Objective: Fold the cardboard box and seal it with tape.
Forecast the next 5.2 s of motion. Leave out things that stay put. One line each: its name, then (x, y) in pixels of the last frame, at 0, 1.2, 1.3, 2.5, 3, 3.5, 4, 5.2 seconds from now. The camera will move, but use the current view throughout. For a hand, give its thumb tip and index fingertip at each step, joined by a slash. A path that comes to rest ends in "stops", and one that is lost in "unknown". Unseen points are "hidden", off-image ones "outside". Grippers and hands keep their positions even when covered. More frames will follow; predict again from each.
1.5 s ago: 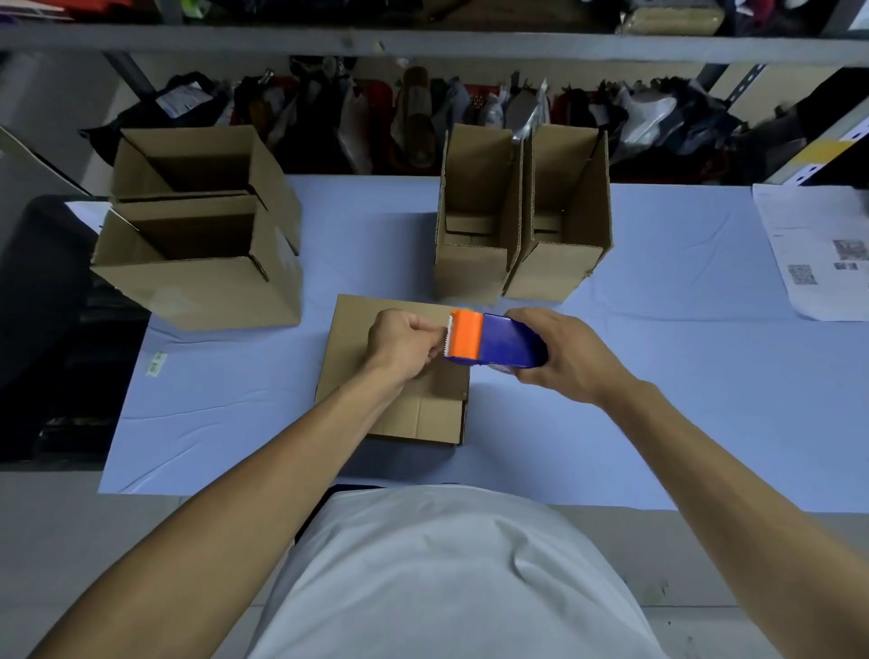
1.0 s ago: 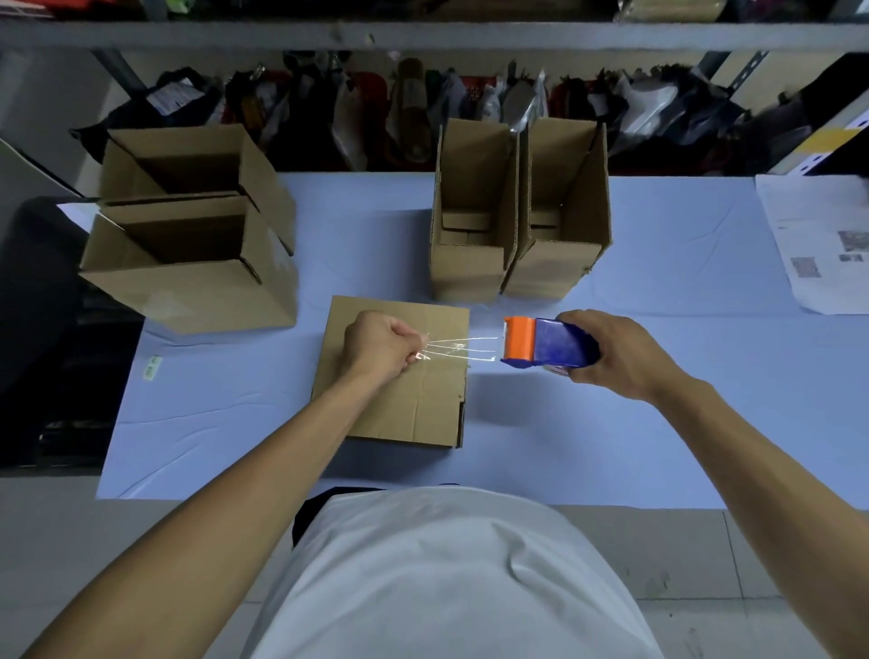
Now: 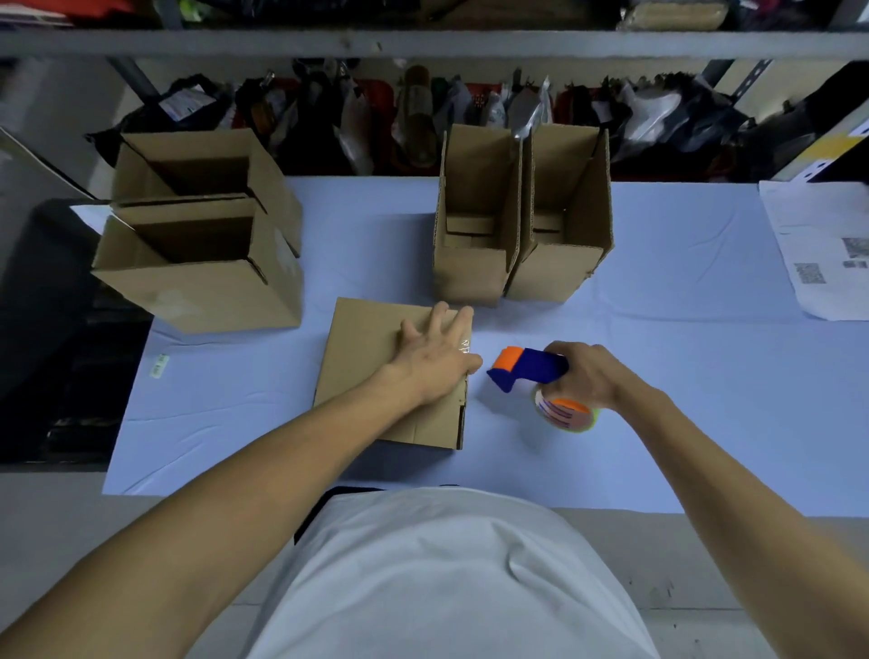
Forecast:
blue and orange tape dispenser: (540, 380) (544, 379) (545, 383) (546, 409) (521, 404) (536, 420) (529, 418) (508, 412)
left hand: (468, 359)/(467, 339) (415, 358)/(425, 365) (415, 365)/(423, 372) (457, 385)/(470, 386) (467, 373)/(473, 379) (410, 366)/(411, 371) (414, 374)/(410, 381) (449, 397)/(473, 394)
right hand: (543, 391)/(544, 370) (557, 410)/(545, 357) (560, 410)/(547, 362) (545, 417)/(547, 397) (524, 422)/(524, 371) (546, 429)/(547, 384) (543, 435)/(537, 386) (519, 438)/(516, 403)

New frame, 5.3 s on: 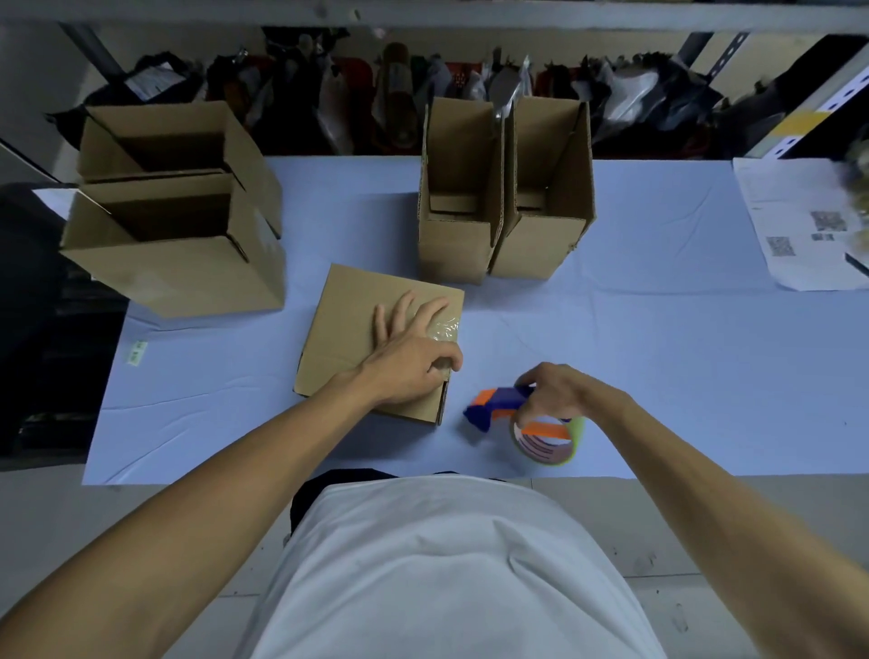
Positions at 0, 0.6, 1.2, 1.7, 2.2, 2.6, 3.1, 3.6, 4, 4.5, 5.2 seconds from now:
brown cardboard box: (380, 342) (379, 338) (373, 339) (373, 310) (372, 312) (373, 310) (369, 347) (343, 323) (341, 322) (339, 323) (388, 353)
blue and orange tape dispenser: (523, 419) (509, 355) (482, 396) stops
left hand: (435, 368)/(457, 366) (435, 359)/(465, 352) (437, 408)/(375, 323) (394, 383)/(378, 331) (379, 383)/(378, 339) (383, 389)/(359, 334) (329, 318)/(315, 300) (332, 326)/(333, 282) (350, 313)/(339, 288) (337, 328)/(342, 287) (342, 380)/(298, 327)
right hand: (517, 418)/(514, 400) (509, 379)/(509, 344) (421, 337)/(425, 290) (416, 364)/(429, 326) (421, 378)/(405, 323) (430, 372)/(409, 320) (420, 310)/(416, 280) (345, 359)/(354, 279) (340, 356)/(352, 282) (363, 358)/(352, 270) (442, 353)/(442, 355)

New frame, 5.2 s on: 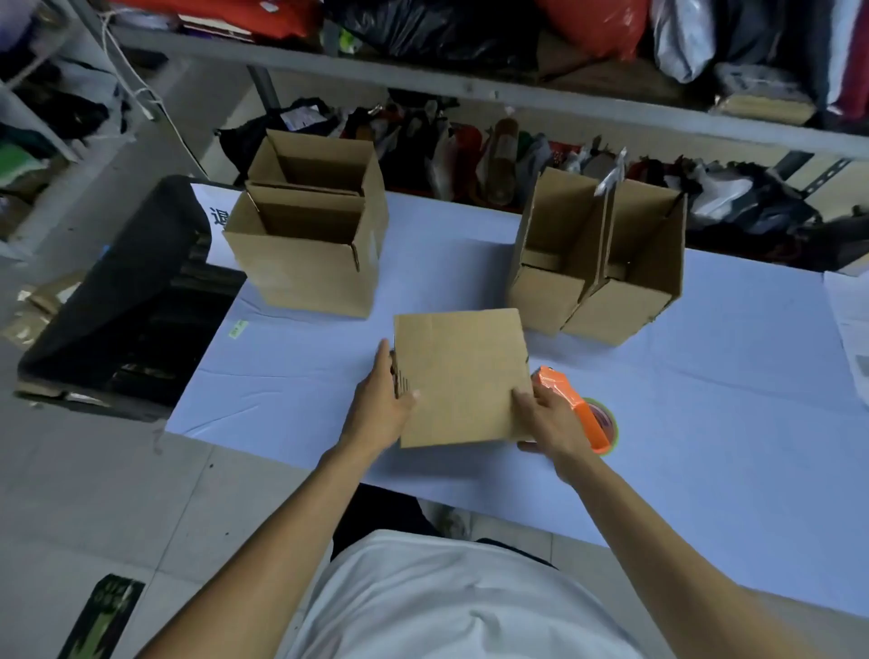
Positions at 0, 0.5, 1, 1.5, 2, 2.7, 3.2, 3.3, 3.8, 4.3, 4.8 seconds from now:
brown cardboard box: (462, 376) (458, 373) (436, 381) (439, 379) (446, 388) (445, 385) (443, 385) (443, 385) (443, 385) (443, 385) (450, 379)
blue and orange tape dispenser: (578, 412) (578, 412) (578, 412) (578, 412) (578, 412) (582, 391) (582, 381) (580, 373) (594, 349) (605, 333) (584, 359)
left hand: (417, 390)/(389, 334) (442, 367)/(415, 306) (423, 408)/(392, 329) (430, 404)/(431, 329) (445, 403)/(411, 335) (481, 386)/(464, 355) (515, 367)/(522, 375) (510, 367)/(516, 374) (492, 363)/(496, 371) (479, 350)/(485, 358) (501, 365)/(527, 366)
right hand: (512, 388)/(511, 390) (501, 419)/(498, 368) (479, 404)/(478, 356) (506, 425)/(477, 372) (487, 405)/(502, 364) (576, 406)/(575, 365) (549, 426)/(562, 377) (549, 424)/(561, 376) (583, 427)/(577, 372) (600, 406)/(589, 359) (564, 408)/(561, 385)

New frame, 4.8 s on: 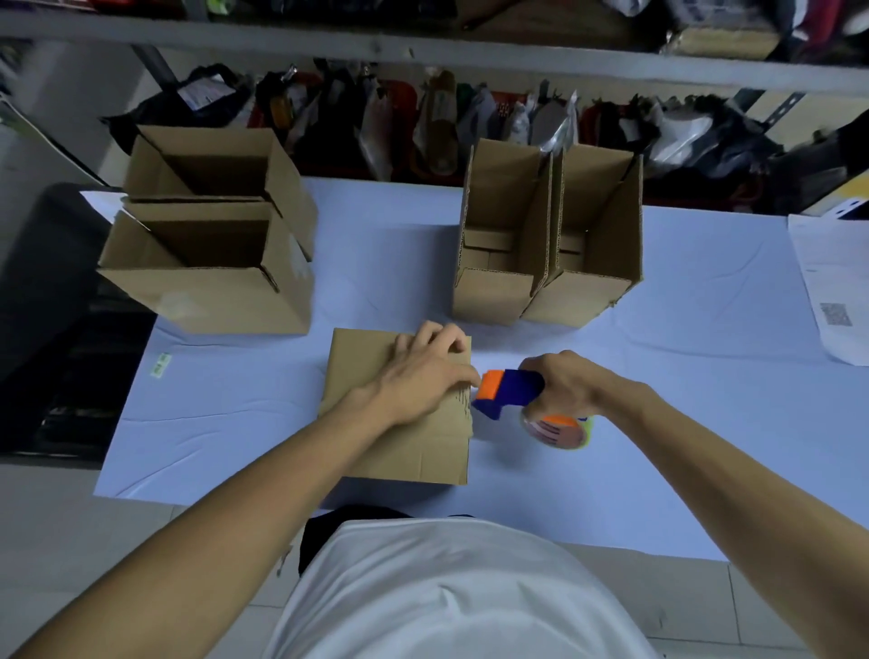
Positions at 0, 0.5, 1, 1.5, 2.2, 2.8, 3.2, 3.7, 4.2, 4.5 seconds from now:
blue and orange tape dispenser: (530, 402) (531, 391) (521, 405) (550, 405) (530, 416) (531, 427) (561, 472) (532, 447) (504, 451) (547, 445)
left hand: (452, 383)/(481, 380) (455, 372)/(465, 388) (461, 389)/(467, 393) (433, 381)/(427, 382) (435, 394)/(406, 386) (443, 414)/(474, 413) (445, 409)/(473, 415) (445, 398)/(466, 398) (449, 411)/(450, 406) (420, 409)/(414, 404)
right hand: (526, 416)/(522, 387) (528, 423)/(528, 368) (518, 440)/(515, 382) (560, 436)/(546, 377) (546, 443)/(529, 396) (527, 430)/(524, 407) (539, 454)/(549, 433) (532, 456)/(532, 405) (509, 461)/(508, 396) (544, 452)/(545, 399)

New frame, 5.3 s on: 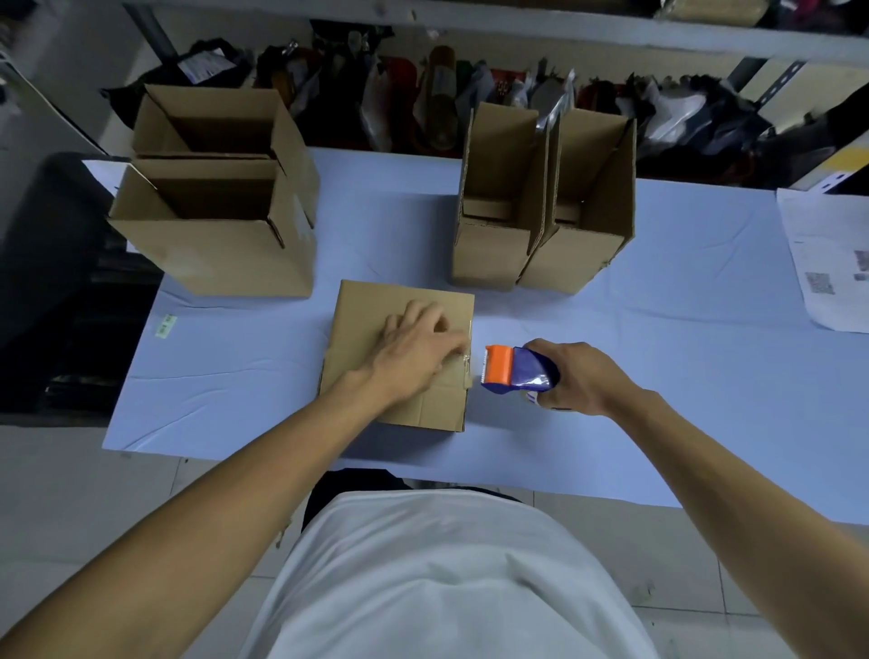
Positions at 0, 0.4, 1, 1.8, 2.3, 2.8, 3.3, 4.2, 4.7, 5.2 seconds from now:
brown cardboard box: (398, 355) (396, 352) (393, 354) (391, 352) (378, 321) (418, 382) (427, 387) (429, 386) (406, 388) (435, 342)
blue and orange tape dispenser: (520, 370) (533, 400) (546, 386) (525, 379) stops
left hand: (437, 357)/(457, 349) (427, 367)/(473, 361) (430, 380)/(461, 371) (462, 428)/(460, 377) (377, 385)/(378, 357) (355, 341)/(368, 341) (393, 325)/(401, 336) (396, 324)/(396, 346) (388, 319)/(385, 332) (366, 347)/(354, 325)
right hand: (533, 400)/(524, 358) (529, 407)/(527, 393) (546, 403)/(552, 381) (478, 339)/(470, 313) (459, 348)/(444, 304) (462, 343)/(464, 322) (458, 331)/(457, 337) (460, 324)/(448, 329) (406, 436)/(402, 342) (496, 346)/(487, 331)

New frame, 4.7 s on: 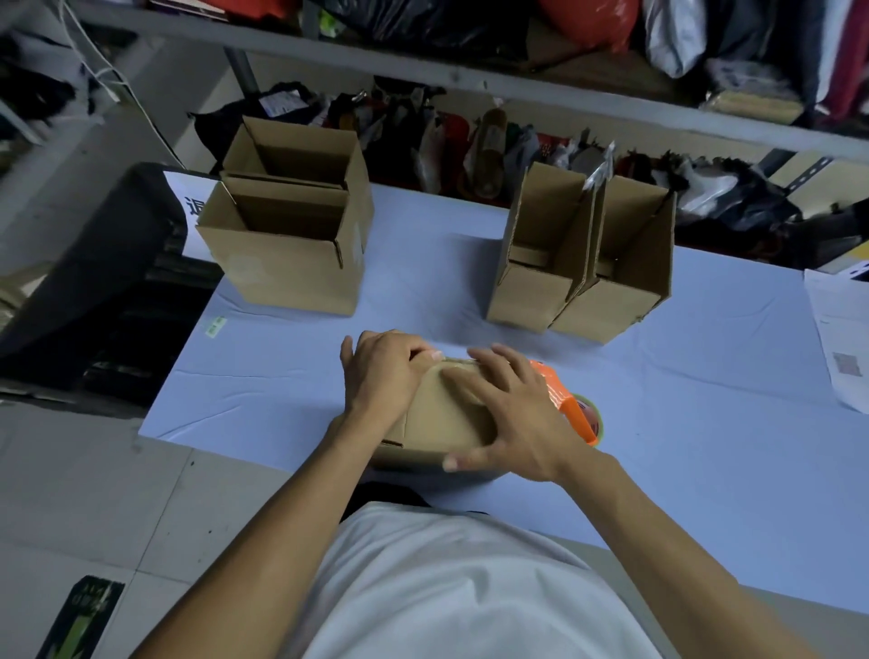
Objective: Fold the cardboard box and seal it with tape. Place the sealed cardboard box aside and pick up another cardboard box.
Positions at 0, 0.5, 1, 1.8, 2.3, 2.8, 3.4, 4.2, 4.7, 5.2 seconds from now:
brown cardboard box: (441, 412) (473, 372) (449, 370) (266, 333) (260, 320) (246, 312) stops
brown cardboard box: (542, 247) (542, 247) (542, 247) (542, 247) (542, 247) (542, 247) (529, 259) (467, 346) (468, 342) (454, 341)
left hand: (435, 343)/(430, 356) (411, 367)/(400, 346) (377, 372)/(385, 342) (185, 352)/(166, 315) (207, 332)/(197, 281) (438, 313)/(446, 265) (531, 267)/(522, 269) (463, 270)/(430, 240) (445, 295)/(426, 244) (446, 282)/(429, 289)
right hand: (445, 456)/(447, 366) (538, 381)/(526, 366) (508, 381)/(497, 387) (273, 345)/(304, 301) (249, 357)/(290, 290) (482, 319)/(537, 287) (521, 308)/(586, 247) (517, 325)/(566, 291) (520, 346)/(550, 299) (525, 315)/(524, 327)

